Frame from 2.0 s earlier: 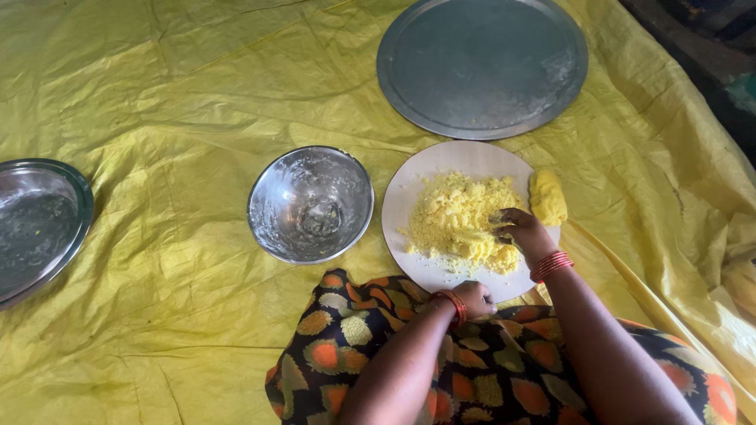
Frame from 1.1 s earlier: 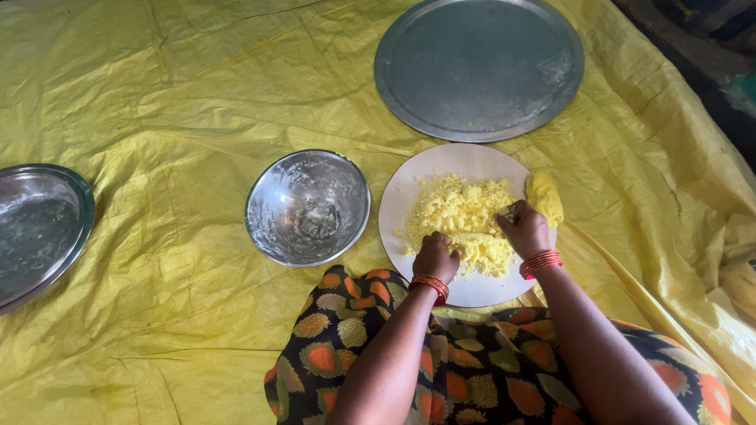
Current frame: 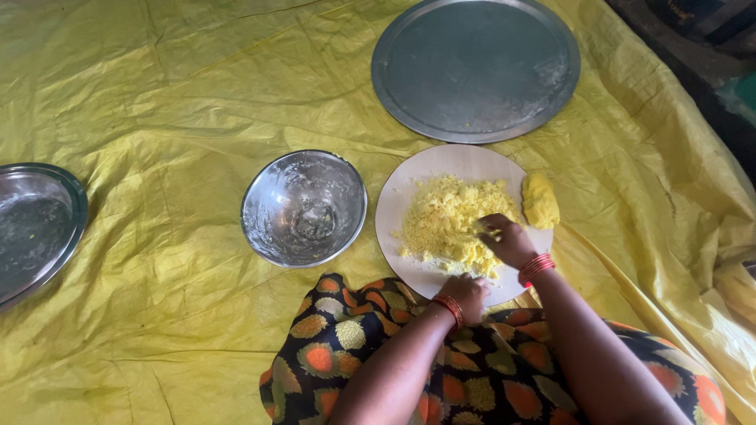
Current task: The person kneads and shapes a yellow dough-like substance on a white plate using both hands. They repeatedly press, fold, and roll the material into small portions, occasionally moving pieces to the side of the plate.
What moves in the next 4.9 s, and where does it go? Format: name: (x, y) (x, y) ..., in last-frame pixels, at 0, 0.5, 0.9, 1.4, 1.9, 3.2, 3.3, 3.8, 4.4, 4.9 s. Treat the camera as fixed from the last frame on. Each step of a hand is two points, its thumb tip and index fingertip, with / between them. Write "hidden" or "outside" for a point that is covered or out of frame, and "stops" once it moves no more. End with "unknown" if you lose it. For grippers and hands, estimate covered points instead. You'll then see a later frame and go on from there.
lump of yellow dough: (474, 244) (467, 241) (496, 244) (473, 250) (453, 246) (466, 246) (468, 246) (453, 254) (444, 237) (459, 253)
left hand: (475, 304)/(480, 301) (479, 328)/(475, 313) (463, 299)/(471, 277) (450, 282)/(444, 244) (440, 269)/(427, 235) (438, 261)/(423, 244) (436, 260)/(423, 246) (441, 256)/(426, 236) (444, 264)/(433, 237) (441, 264)/(428, 246)
right hand: (478, 235)/(477, 221) (454, 249)/(453, 219) (490, 241)/(498, 216) (473, 266)/(465, 238) (441, 262)/(452, 237) (479, 271)/(473, 260) (475, 247)/(475, 244) (442, 271)/(451, 244) (437, 239)/(446, 235) (453, 278)/(457, 252)

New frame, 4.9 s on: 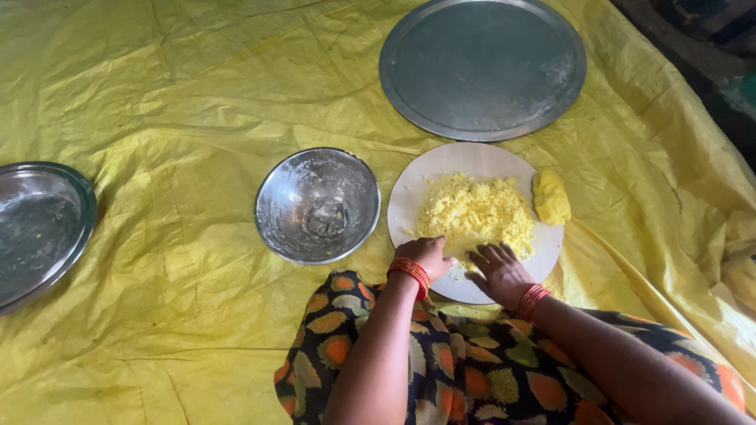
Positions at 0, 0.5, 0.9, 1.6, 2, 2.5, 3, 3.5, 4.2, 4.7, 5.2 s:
lump of yellow dough: (470, 250) (476, 247) (481, 248) (461, 252) (444, 253) (444, 246) (473, 246) (479, 245) (471, 248) (470, 250) (459, 241)
left hand: (454, 261)/(439, 244) (463, 272)/(446, 269) (470, 274)/(449, 255) (439, 263)/(433, 270) (420, 230)/(424, 217) (429, 236)/(425, 230) (446, 275)/(441, 279) (448, 258)/(448, 265) (451, 264)/(455, 263) (448, 267)/(447, 266) (453, 234)/(450, 225)
right hand: (465, 275)/(468, 250) (482, 275)/(476, 268) (500, 229)/(499, 221) (460, 259)/(452, 249) (434, 273)/(439, 248) (430, 256)/(449, 249) (470, 278)/(461, 240) (505, 233)/(498, 220) (481, 231)/(485, 232) (467, 249)/(464, 233) (457, 258)/(459, 239)

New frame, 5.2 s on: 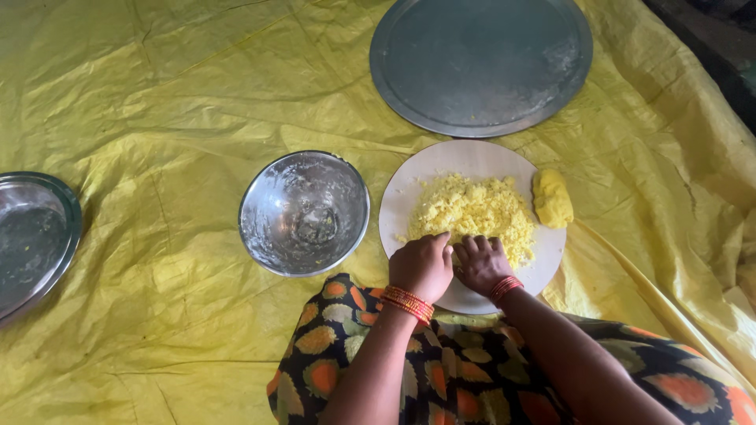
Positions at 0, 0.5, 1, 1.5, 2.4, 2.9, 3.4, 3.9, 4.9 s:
lump of yellow dough: (459, 247) (460, 243) (474, 250) (470, 260) (463, 242) (471, 254) (475, 260) (479, 253) (482, 262)
left hand: (449, 247)/(447, 236) (446, 255)/(441, 246) (444, 253)/(436, 253) (445, 251)/(435, 251) (453, 257)/(441, 256) (448, 260)/(435, 261) (454, 274)/(442, 279) (460, 267)/(451, 266) (462, 277)/(459, 276)
right hand: (457, 266)/(459, 245) (447, 259)/(459, 240) (476, 278)/(468, 246) (485, 280)/(471, 259) (453, 246)/(462, 247) (466, 304)/(466, 255) (488, 252)/(483, 250) (502, 243)/(501, 229) (490, 247)/(495, 234)

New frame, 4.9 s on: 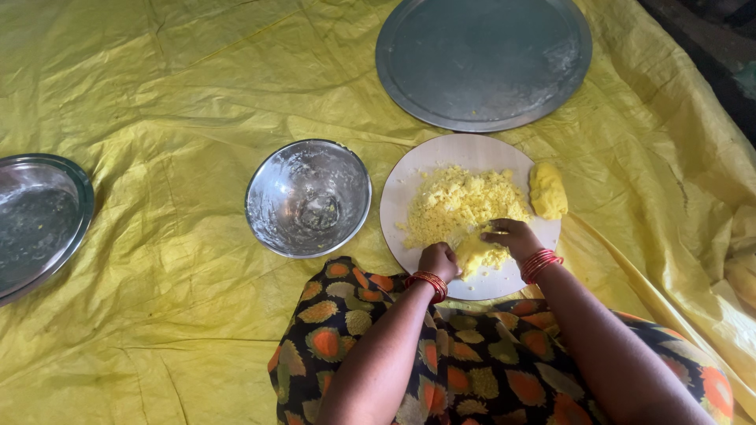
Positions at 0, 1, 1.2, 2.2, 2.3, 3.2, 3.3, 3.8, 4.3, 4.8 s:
lump of yellow dough: (476, 251) (463, 244) (452, 248) (439, 236) (442, 238) (480, 243) (480, 238) (479, 241) (478, 232) (475, 239)
left hand: (457, 266)/(454, 264) (448, 247)/(448, 234) (436, 222)/(430, 209) (426, 203)/(416, 192) (426, 200)/(416, 189) (475, 277)/(469, 267) (484, 300)/(476, 292) (471, 277)/(460, 266) (446, 254)/(437, 234) (446, 274)/(437, 251)
right hand: (484, 237)/(490, 225) (477, 235)/(469, 230) (465, 248)/(462, 239) (431, 233)/(443, 230) (434, 246)/(445, 234) (499, 221)/(493, 215) (503, 221)/(496, 215) (475, 230)/(478, 215) (470, 246)/(473, 218) (474, 257)/(474, 224)

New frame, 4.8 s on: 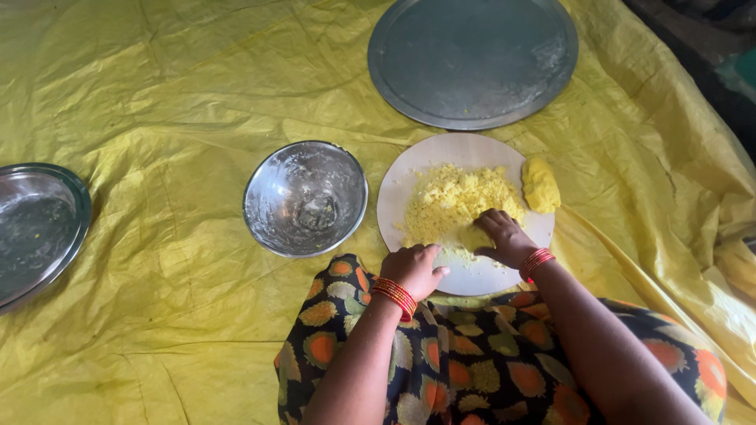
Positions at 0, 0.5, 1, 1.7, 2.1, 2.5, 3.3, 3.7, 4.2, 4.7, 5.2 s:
lump of yellow dough: (474, 236) (456, 249) (455, 238) (466, 239) (470, 242) (458, 239) (456, 245) (465, 242) (467, 238) (466, 238) (476, 241)
left hand: (446, 270)/(436, 248) (453, 266)/(440, 245) (458, 271)/(446, 252) (449, 256)/(438, 240) (448, 259)/(436, 243) (448, 255)/(437, 238) (449, 253)/(438, 240) (445, 251)/(436, 238) (446, 253)/(435, 244) (457, 264)/(443, 235) (465, 270)/(449, 237)
right hand: (473, 254)/(472, 221) (455, 273)/(450, 242) (444, 245)/(454, 239) (471, 273)/(464, 242) (486, 233)/(475, 233) (448, 253)/(454, 230) (446, 263)/(453, 237) (456, 279)/(459, 239) (492, 219)/(490, 208) (485, 200)/(483, 194) (497, 215)/(499, 217)

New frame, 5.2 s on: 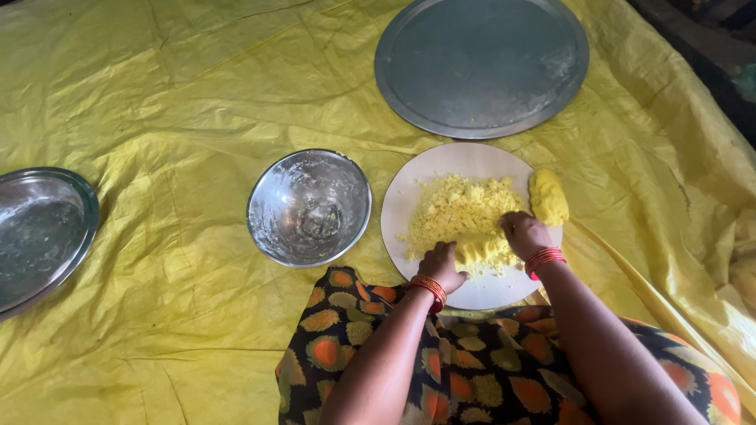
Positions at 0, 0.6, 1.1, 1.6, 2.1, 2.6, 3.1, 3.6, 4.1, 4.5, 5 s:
lump of yellow dough: (478, 247) (471, 253) (470, 260) (463, 253) (454, 249) (462, 249) (472, 245) (487, 239) (489, 246) (484, 243) (484, 243)
left hand: (468, 276)/(451, 242) (461, 279)/(455, 257) (463, 282)/(457, 252) (439, 233)/(422, 205) (408, 218)/(403, 192) (409, 206)/(403, 190) (418, 213)/(410, 199) (502, 260)/(491, 238) (477, 246)/(480, 243) (457, 242)/(460, 240) (457, 244)/(458, 244)
right hand: (501, 221)/(502, 223) (479, 232)/(487, 241) (469, 246)/(479, 235) (460, 264)/(465, 251) (440, 254)/(454, 249) (444, 268)/(456, 240) (485, 269)/(463, 237) (501, 206)/(509, 196) (489, 218)/(489, 212) (526, 260)/(533, 271) (543, 241)/(527, 231)

